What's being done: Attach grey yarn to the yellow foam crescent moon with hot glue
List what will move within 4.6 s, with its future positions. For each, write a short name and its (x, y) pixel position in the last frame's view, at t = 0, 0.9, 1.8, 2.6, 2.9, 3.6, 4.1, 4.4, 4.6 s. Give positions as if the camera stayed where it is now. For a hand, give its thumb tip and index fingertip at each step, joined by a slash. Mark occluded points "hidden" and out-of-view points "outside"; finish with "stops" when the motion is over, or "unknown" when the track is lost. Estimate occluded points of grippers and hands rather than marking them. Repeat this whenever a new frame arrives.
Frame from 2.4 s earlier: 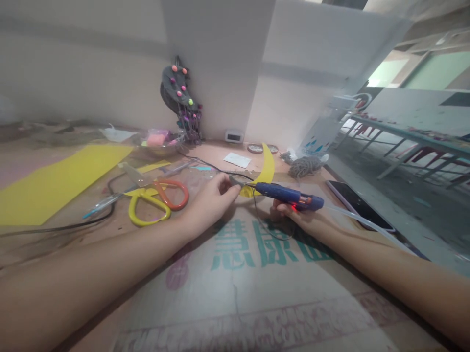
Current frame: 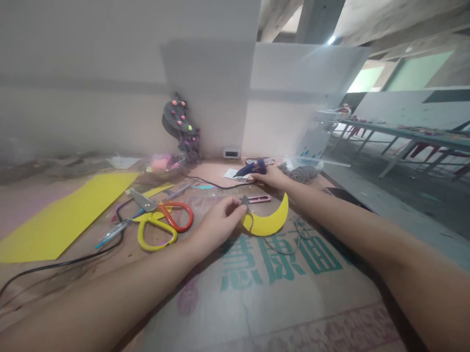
yellow foam crescent moon: (270, 224) (260, 192) (272, 215) (286, 227) (290, 224) (285, 226) (284, 226) (285, 228) (287, 228)
grey yarn strand: (250, 217) (254, 207) (275, 199) (272, 204) (269, 205) (253, 211) stops
left hand: (246, 206)/(244, 210) (240, 199)/(235, 207) (248, 209)/(243, 214) (257, 221)/(253, 225) (259, 220)/(253, 223) (252, 213)/(246, 220) (254, 216)/(250, 223) stops
right hand: (251, 176)/(255, 173) (270, 202)/(274, 203) (283, 189)/(279, 192) (292, 172)/(290, 175) (283, 186)/(277, 186) (259, 214)/(253, 210) (257, 213)/(256, 213) stops

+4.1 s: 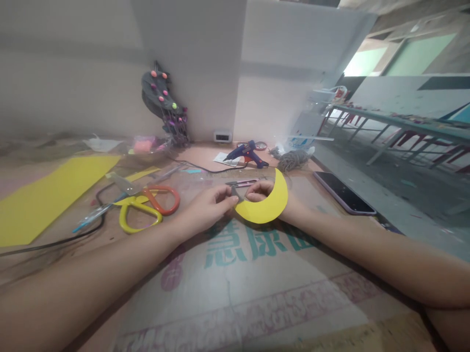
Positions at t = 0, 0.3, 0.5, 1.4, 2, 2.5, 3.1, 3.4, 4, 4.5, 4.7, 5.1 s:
yellow foam crescent moon: (270, 207) (271, 209) (273, 209) (274, 205) (264, 179) (267, 179) (266, 179) (266, 182) (261, 198) stops
grey yarn strand: (239, 195) (239, 196) (239, 196) (240, 192) (231, 186) (237, 193) (237, 194) (239, 197) (240, 219) (240, 210) stops
left hand: (240, 198)/(237, 205) (241, 200)/(237, 207) (241, 200)/(239, 207) (242, 196)/(236, 204) (232, 184)/(226, 195) (238, 191)/(233, 201) (236, 189)/(234, 196) (238, 193)/(236, 201) (248, 208)/(249, 206) (227, 180)/(225, 189) (219, 174)/(221, 183) (241, 193)/(241, 193)
right hand: (244, 196)/(245, 196) (244, 196)/(246, 197) (245, 196)/(247, 197) (248, 191)/(242, 189) (255, 186)/(253, 188) (251, 190)/(248, 194) (249, 197)/(248, 201) (250, 188)/(249, 188) (246, 203)/(244, 206) (244, 206)/(246, 210) (244, 206)/(245, 210) (243, 209)/(241, 209)

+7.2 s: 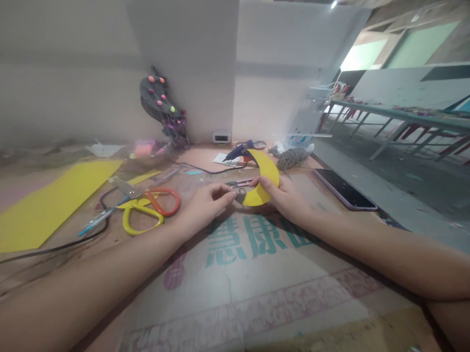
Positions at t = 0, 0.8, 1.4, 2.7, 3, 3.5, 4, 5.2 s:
yellow foam crescent moon: (269, 176) (262, 171) (258, 177) (254, 182) (255, 181) (252, 182) (257, 173) (251, 184)
left hand: (238, 192)/(235, 197) (240, 196)/(238, 200) (240, 193)/(241, 192) (229, 188)/(234, 196) (217, 175)/(220, 184) (215, 179)/(215, 170) (218, 175)/(220, 186) (225, 178)/(224, 188)
right hand: (257, 177)/(252, 185) (246, 191)/(253, 198) (244, 199)/(249, 206) (243, 200)/(248, 208) (243, 201)/(247, 209) (244, 201)/(247, 211) (247, 190)/(252, 201) (245, 199)/(248, 208)

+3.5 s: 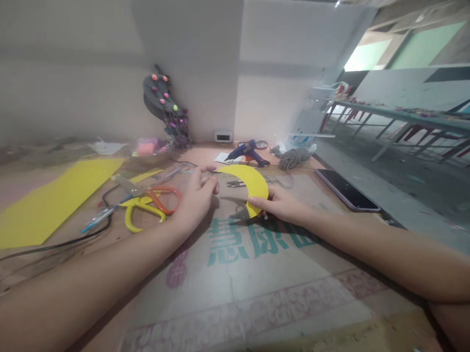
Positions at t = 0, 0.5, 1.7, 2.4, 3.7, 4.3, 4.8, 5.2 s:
yellow foam crescent moon: (255, 182) (260, 173) (253, 184) (256, 173) (254, 179) (253, 224) stops
grey yarn strand: (235, 200) (238, 192) (237, 202) (240, 195) (243, 191) (240, 191) stops
left hand: (218, 178)/(217, 169) (221, 174)/(223, 185) (228, 177)/(227, 187) (218, 172)/(223, 185) (238, 187)/(237, 191) (238, 187)/(233, 200) stops
right hand: (247, 201)/(250, 210) (249, 189)/(254, 201) (247, 198)/(250, 207) (255, 182)/(258, 195) (253, 189)/(248, 189) (254, 198)/(255, 198) (265, 174)/(260, 167) (267, 170)/(262, 155)

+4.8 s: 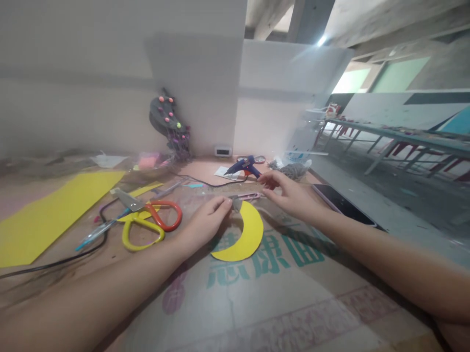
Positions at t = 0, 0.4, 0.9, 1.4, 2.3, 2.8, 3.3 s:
yellow foam crescent moon: (250, 236) (251, 239) (251, 240) (252, 239) (252, 239) (256, 255) (260, 235)
blue hot glue gun: (244, 165) (244, 165) (245, 166) (246, 163) (248, 154) (250, 162) (255, 164)
grey yarn strand: (237, 204) (240, 205) (239, 209) (240, 209) (241, 208) (246, 212) (245, 212)
small white paper: (222, 172) (222, 172) (222, 172) (223, 173) (224, 176) (224, 176) (244, 173)
left hand: (234, 200)/(231, 216) (236, 203)/(233, 217) (235, 203)/(233, 217) (236, 203)/(233, 217) (236, 204)/(234, 217) (241, 212)/(241, 225) (241, 220)/(241, 233)
right hand: (264, 190)/(259, 183) (267, 185)/(261, 171) (247, 175)/(249, 170) unknown

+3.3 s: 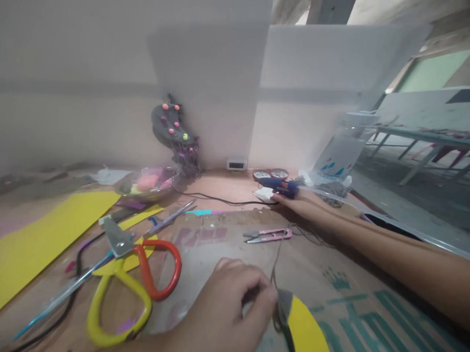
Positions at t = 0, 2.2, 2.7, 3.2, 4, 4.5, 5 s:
yellow foam crescent moon: (308, 332) hidden hidden outside (272, 324) (272, 329) (272, 332)
blue hot glue gun: (279, 186) (287, 182) (277, 183) (277, 165) (339, 287) (331, 292) (328, 294)
grey yarn strand: (275, 272) hidden (296, 272) (301, 280) (253, 260) stops
small white paper: (264, 196) (268, 196) (261, 197) (240, 200) stops
right hand: (272, 195)/(274, 195) (279, 191)/(279, 196) (269, 193)/(271, 196) (264, 175)/(258, 177) (316, 294)/(307, 286) (309, 301)/(317, 295) (307, 305)/(313, 294)

